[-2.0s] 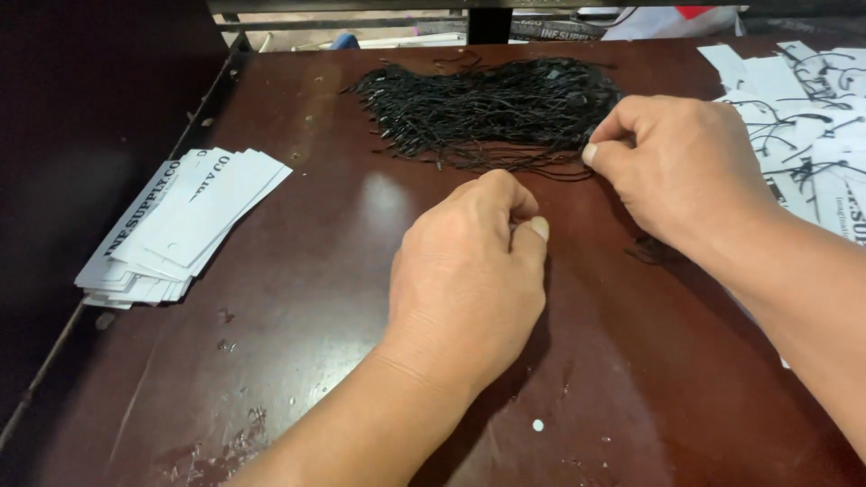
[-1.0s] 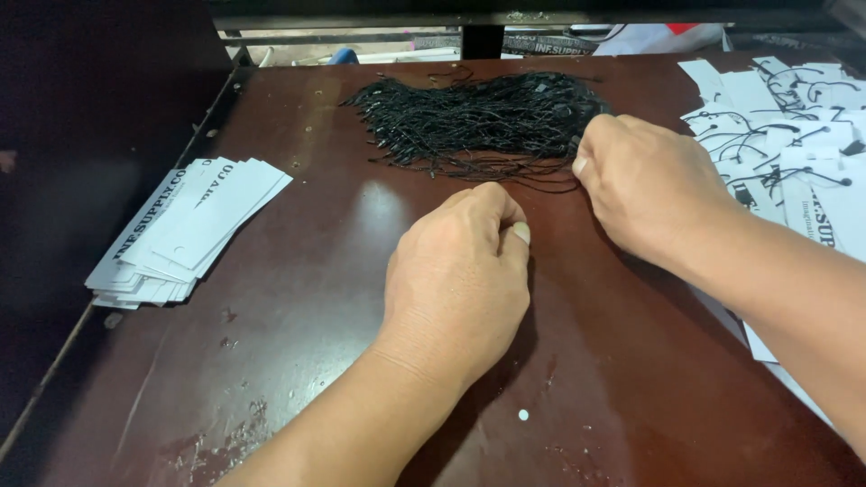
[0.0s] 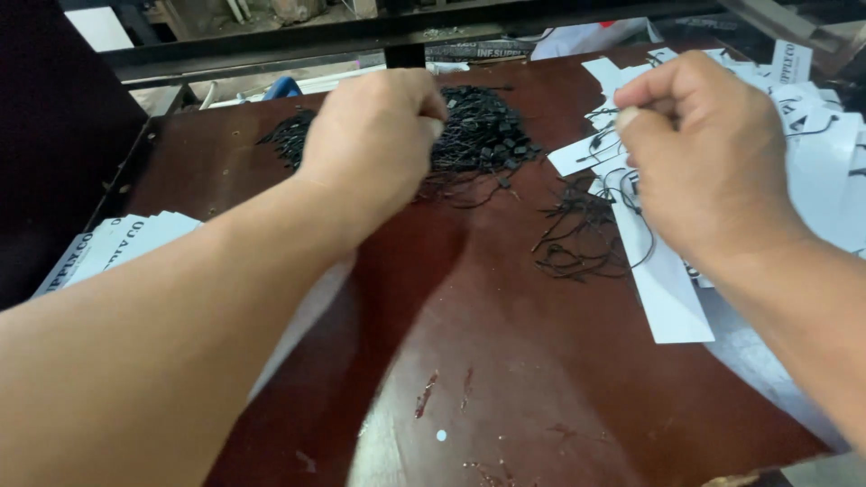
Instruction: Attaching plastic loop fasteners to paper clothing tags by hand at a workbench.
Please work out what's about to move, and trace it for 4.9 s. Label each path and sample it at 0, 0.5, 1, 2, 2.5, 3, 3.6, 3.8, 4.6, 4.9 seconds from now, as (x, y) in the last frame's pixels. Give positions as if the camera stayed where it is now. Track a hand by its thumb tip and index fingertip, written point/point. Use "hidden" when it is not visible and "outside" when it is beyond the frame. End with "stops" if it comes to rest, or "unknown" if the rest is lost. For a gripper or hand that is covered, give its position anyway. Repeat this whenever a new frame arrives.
black string loop fastener: (528, 119) (486, 176) (362, 213) (394, 282) (399, 284) (401, 280) (400, 282) (388, 263) (409, 259) (400, 270)
white paper clothing tag: (152, 238) (152, 238) (152, 238) (152, 238) (132, 261) (100, 262) (185, 204) (341, 259) (418, 268) (412, 270)
left hand: (423, 131)/(439, 131) (348, 177)/(359, 195) (264, 163)/(271, 179) (407, 257)/(404, 252) (126, 292)/(58, 282) (76, 275)/(70, 281) (141, 259)/(176, 248) (272, 272)/(326, 238) (384, 202)/(388, 213) (382, 190)/(390, 197)
right hand: (633, 120)/(621, 113) (648, 151)/(621, 144) (509, 194)/(481, 169) (416, 280)/(420, 284) (439, 245)/(442, 267) (441, 249)/(444, 271) (447, 245)/(449, 268) (439, 243)/(444, 256) (447, 244)/(459, 277) (435, 258)/(441, 286)

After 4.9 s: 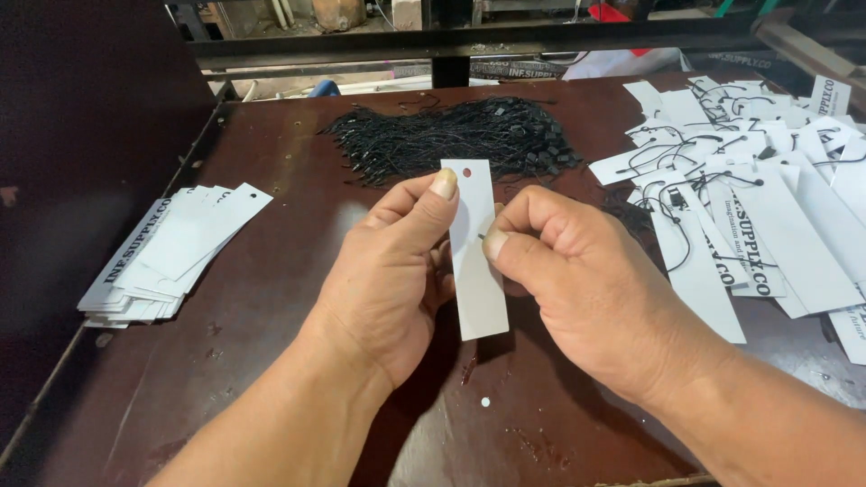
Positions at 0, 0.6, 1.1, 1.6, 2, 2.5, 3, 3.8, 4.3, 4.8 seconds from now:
black string loop fastener: (482, 238) (507, 211) (513, 208) (518, 206) (521, 206) (683, 174) hidden hidden hidden hidden
white paper clothing tag: (475, 249) (485, 281) (522, 284) (573, 293) (632, 227) (724, 230) hidden hidden hidden hidden
black string loop fastener: hidden hidden hidden hidden hidden hidden (552, 218) (552, 218) (552, 218) (496, 204)
left hand: (450, 178)/(453, 187) (490, 199)/(498, 201) (504, 206)/(519, 205) (498, 212)/(489, 232) (427, 228)/(431, 261) (454, 280)/(448, 292) (473, 231)/(479, 237) (476, 230)/(475, 235) (476, 230)/(477, 240) (476, 232)/(477, 244)
right hand: (491, 244)/(495, 269) (520, 210)/(522, 248) (530, 206)/(542, 237) (530, 216)/(514, 251) (610, 200)/(607, 212) (714, 186)/(718, 186) (669, 159)/(658, 138) (545, 196)/(558, 207) (573, 227)/(564, 232) (527, 207)/(540, 214)

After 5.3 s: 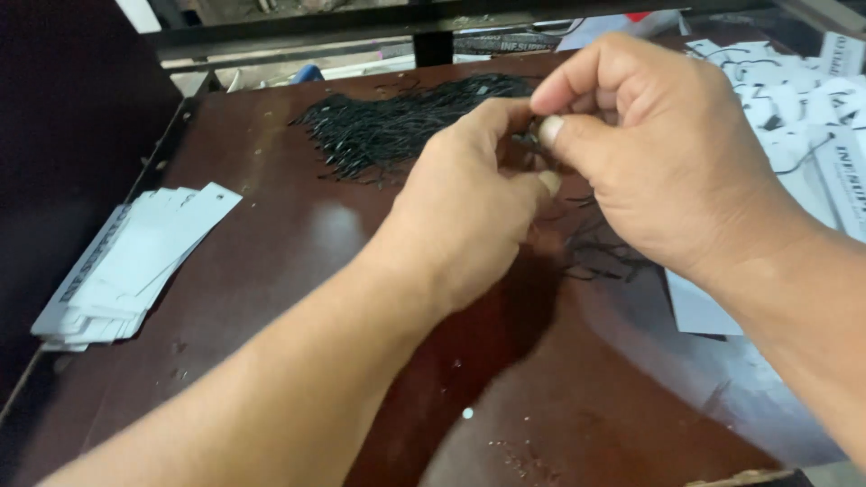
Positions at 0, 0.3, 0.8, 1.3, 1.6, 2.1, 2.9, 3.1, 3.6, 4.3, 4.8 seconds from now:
black string loop fastener: (533, 138) (600, 85) (530, 161) (460, 249) (439, 243) (437, 329) (424, 211) (422, 233) (425, 228) (498, 306) (512, 312)
white paper clothing tag: (176, 239) (176, 239) (176, 239) (176, 239) (176, 239) (176, 239) (176, 239) (176, 239) (178, 198) (424, 266) (459, 260)
left hand: (547, 179)/(550, 123) (519, 134)/(519, 154) (379, 195)/(391, 207) (348, 212)/(356, 218) (430, 242)/(446, 219) (392, 228)/(402, 196) (427, 194)/(405, 197) (346, 181)/(331, 199) (188, 191)/(173, 189) (410, 256)/(436, 212) (458, 244)/(480, 186)
right hand: (561, 129)/(547, 113) (681, 68)/(668, 50) (682, 134)/(663, 121) (584, 209)/(555, 198) (442, 248)/(420, 184) (442, 225)/(426, 214) (424, 225)/(431, 233) (439, 230)/(439, 249) (446, 230)/(447, 251) (483, 197)/(472, 212) (497, 191)/(492, 210)

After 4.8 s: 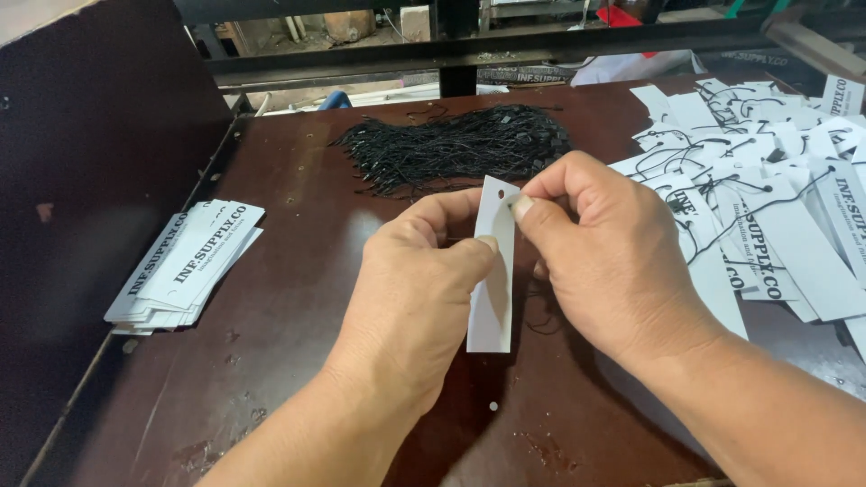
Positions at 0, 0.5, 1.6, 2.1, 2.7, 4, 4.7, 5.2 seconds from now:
black string loop fastener: (539, 314) (544, 318) (550, 317) (533, 279) (515, 238) hidden hidden hidden
white paper clothing tag: (494, 265) (505, 275) (519, 280) (569, 294) (652, 255) hidden hidden hidden
black string loop fastener: hidden hidden hidden hidden (528, 215) (519, 214) (563, 192) (510, 202)
left hand: (492, 253)/(511, 204) (497, 271)/(524, 209) (511, 259)/(543, 220) (510, 222)/(501, 239) (413, 254)/(407, 281) (471, 246)/(472, 259) (527, 203)/(528, 210) (379, 192)/(393, 198)
right hand: (525, 209)/(520, 226) (530, 210)/(526, 228) (540, 221)/(536, 232) (535, 220)/(526, 250) (663, 215)/(662, 206) (564, 186)/(559, 196) (594, 178)/(595, 186) (638, 207)/(629, 210)

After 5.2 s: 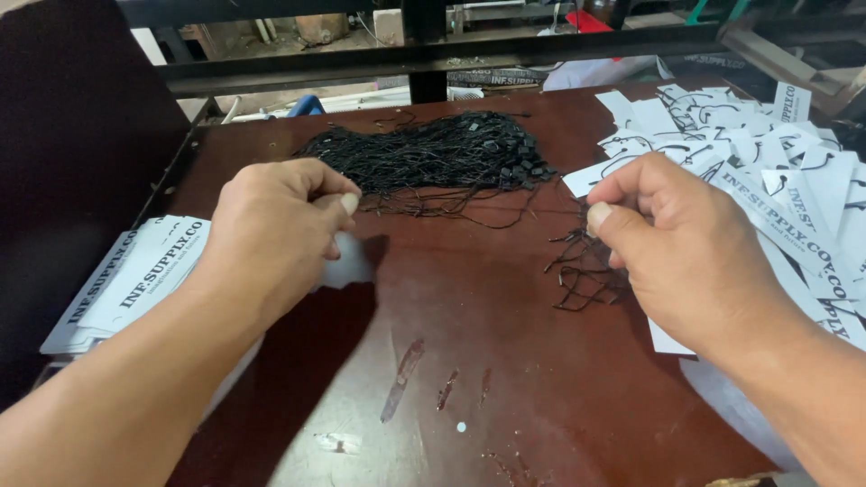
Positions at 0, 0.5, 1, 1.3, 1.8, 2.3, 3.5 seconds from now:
black string loop fastener: (474, 216) (442, 261) (444, 262) (475, 304) hidden hidden hidden
white paper clothing tag: (152, 273) (152, 273) (152, 273) (152, 273) (174, 249) (153, 248) (418, 245)
left hand: (343, 205)/(358, 212) (449, 226)/(446, 163) (449, 228)/(446, 181) (227, 244)/(187, 236) (194, 269)/(126, 268) (122, 258)/(156, 263) (275, 161)/(361, 208)
right hand: (604, 216)/(596, 218) (457, 260)/(436, 243) (444, 268)/(453, 292) (475, 265)/(481, 285) (467, 280)/(476, 300) (467, 283)/(476, 302) (490, 247)/(495, 256)

